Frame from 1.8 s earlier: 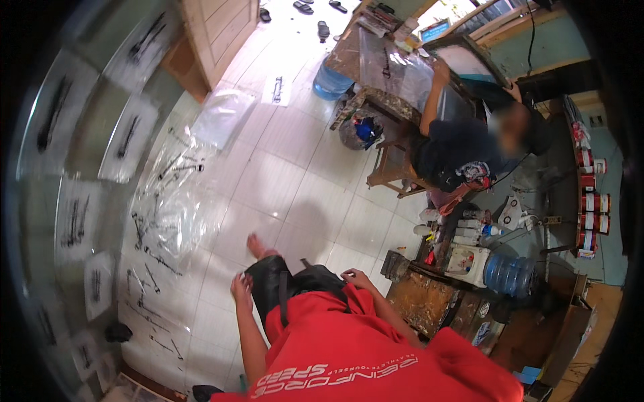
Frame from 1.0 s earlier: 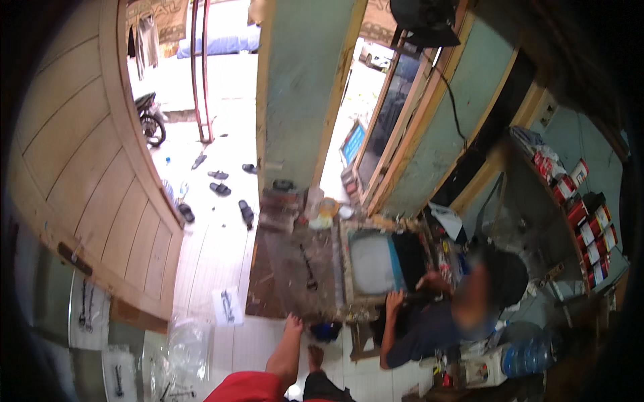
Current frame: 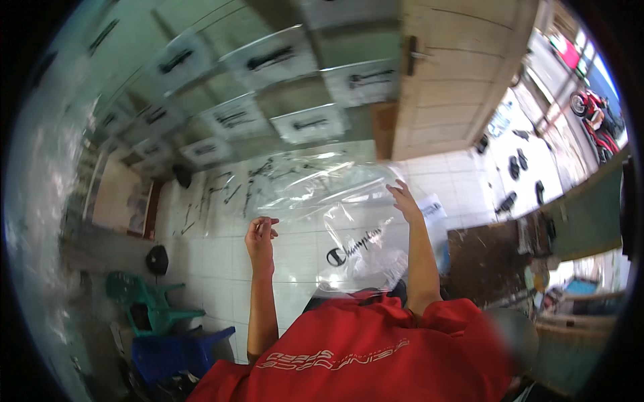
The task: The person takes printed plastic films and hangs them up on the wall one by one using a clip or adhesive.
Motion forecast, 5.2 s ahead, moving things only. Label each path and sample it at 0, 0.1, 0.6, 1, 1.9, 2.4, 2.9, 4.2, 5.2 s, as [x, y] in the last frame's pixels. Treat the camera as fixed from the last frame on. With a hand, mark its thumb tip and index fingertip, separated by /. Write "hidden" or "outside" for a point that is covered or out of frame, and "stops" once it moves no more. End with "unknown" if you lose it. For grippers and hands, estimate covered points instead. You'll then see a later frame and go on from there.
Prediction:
clear plastic film with black Champion logo: [353, 241] [277, 233] [230, 214] [159, 170] [106, 225] [78, 257] [65, 282] [110, 346] [98, 379]
left hand: [266, 219]/[271, 219] [222, 228]/[227, 225] [220, 271]/[226, 267] [182, 256]/[184, 257] [127, 285]/[130, 286] [126, 303]/[128, 304] [119, 318]/[121, 316] [140, 347]/[140, 341] [104, 396]/[102, 393]
right hand: [390, 188]/[392, 182] [336, 186]/[334, 179] [264, 190]/[264, 192] [215, 163]/[216, 168] [140, 210]/[141, 212] [109, 236]/[110, 238] [98, 251]/[99, 252] [98, 283]/[102, 281] [68, 324]/[69, 322]

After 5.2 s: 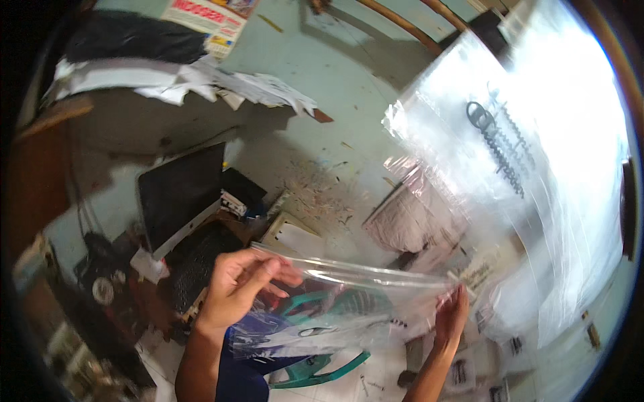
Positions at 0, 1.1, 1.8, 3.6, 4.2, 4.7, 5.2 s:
clear plastic film with black Champion logo: [347, 317] [548, 74] [550, 89] hidden hidden hidden hidden
left hand: [274, 263]/[288, 263] outside [505, 1]/[503, 5] outside outside unknown
right hand: [462, 290]/[457, 286] [589, 124]/[581, 111] [579, 127]/[570, 119] unknown

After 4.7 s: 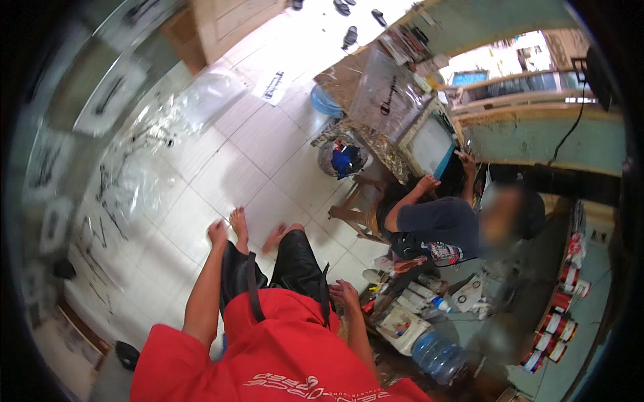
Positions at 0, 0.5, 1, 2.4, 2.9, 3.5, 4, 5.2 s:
clear plastic film with black Champion logo: [388, 96] [396, 86] [404, 84] [324, 39] [88, 251] hidden [54, 353] [52, 337]
left hand: [220, 222]/[221, 227] [337, 115]/[339, 120] [330, 117]/[330, 124] [157, 114]/[163, 118] [118, 300]/[121, 293] [85, 354]/[86, 348] [106, 396]/[108, 393] [66, 352]/[68, 351]
right hand: [339, 279]/[333, 281] [369, 173]/[363, 172] [367, 121]/[363, 122] [307, 19]/[304, 17] [103, 115]/[104, 109] [35, 240]/[38, 237] [55, 325]/[57, 326] [59, 305]/[61, 304]

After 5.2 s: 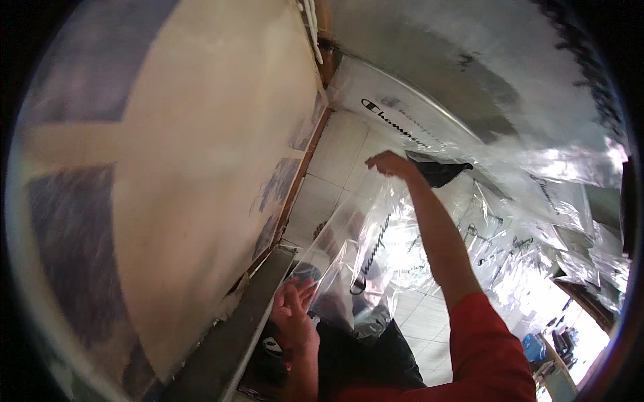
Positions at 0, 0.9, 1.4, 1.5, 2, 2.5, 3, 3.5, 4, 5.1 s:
clear plastic film with black Champion logo: [368, 251] [329, 201] [357, 230] [368, 227] [414, 167] [400, 161] [382, 171] [380, 157] [389, 141] [388, 126]
left hand: [289, 288]/[294, 282] [272, 254]/[277, 251] [264, 241]/[275, 231] [277, 208]/[284, 199] [325, 93]/[322, 77] [347, 111]/[353, 113] [337, 55]/[330, 71] [335, 55]/[318, 49] [336, 71]/[332, 65] [349, 77]/[343, 64]
right hand: [368, 166]/[366, 169] [380, 136]/[385, 143] [455, 202]/[444, 202] [485, 194]/[470, 190] [542, 179]/[539, 155] [491, 183]/[484, 176] [494, 142]/[486, 144] [484, 152]/[474, 149] [479, 147]/[484, 148] [444, 144]/[451, 129]

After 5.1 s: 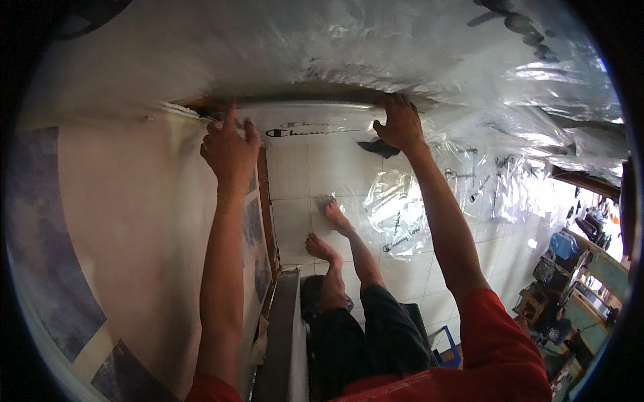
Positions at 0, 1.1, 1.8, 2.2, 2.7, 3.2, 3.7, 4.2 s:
clear plastic film with black Champion logo: [314, 131] [281, 113] [281, 113] [281, 113] [281, 113] hidden hidden hidden
left hand: [244, 121]/[234, 109] [329, 307]/[321, 302] [383, 134]/[389, 123] [365, 143]/[374, 134] [396, 78]/[378, 70] [447, 240]/[436, 234] [516, 257]/[511, 255] [549, 251]/[548, 250]
right hand: [375, 125]/[376, 105] [390, 333]/[389, 335] [436, 292]/[431, 294] [438, 260]/[433, 260] [441, 263]/[436, 263] [418, 326]/[411, 326] [464, 331]/[459, 332] [530, 308]/[526, 309]

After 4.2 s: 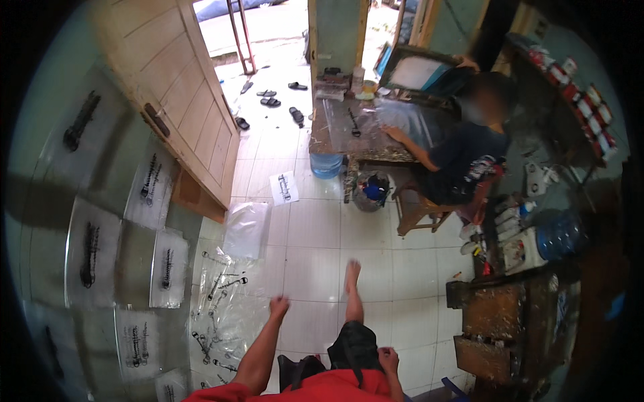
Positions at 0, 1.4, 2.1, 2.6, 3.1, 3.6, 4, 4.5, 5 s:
clear plastic film with black Champion logo: [353, 123] [291, 276] [237, 398] outside outside outside outside outside [179, 401]
left hand: [289, 302]/[290, 303] [283, 346]/[291, 346] outside outside outside outside outside outside outside
right hand: [379, 350]/[382, 352] [251, 214]/[245, 215] [193, 337]/[202, 333] [192, 371]/[193, 370] [178, 385]/[184, 385] [144, 382]/[145, 382] [154, 381]/[155, 381] [165, 381]/[168, 379] [152, 381]/[150, 375]

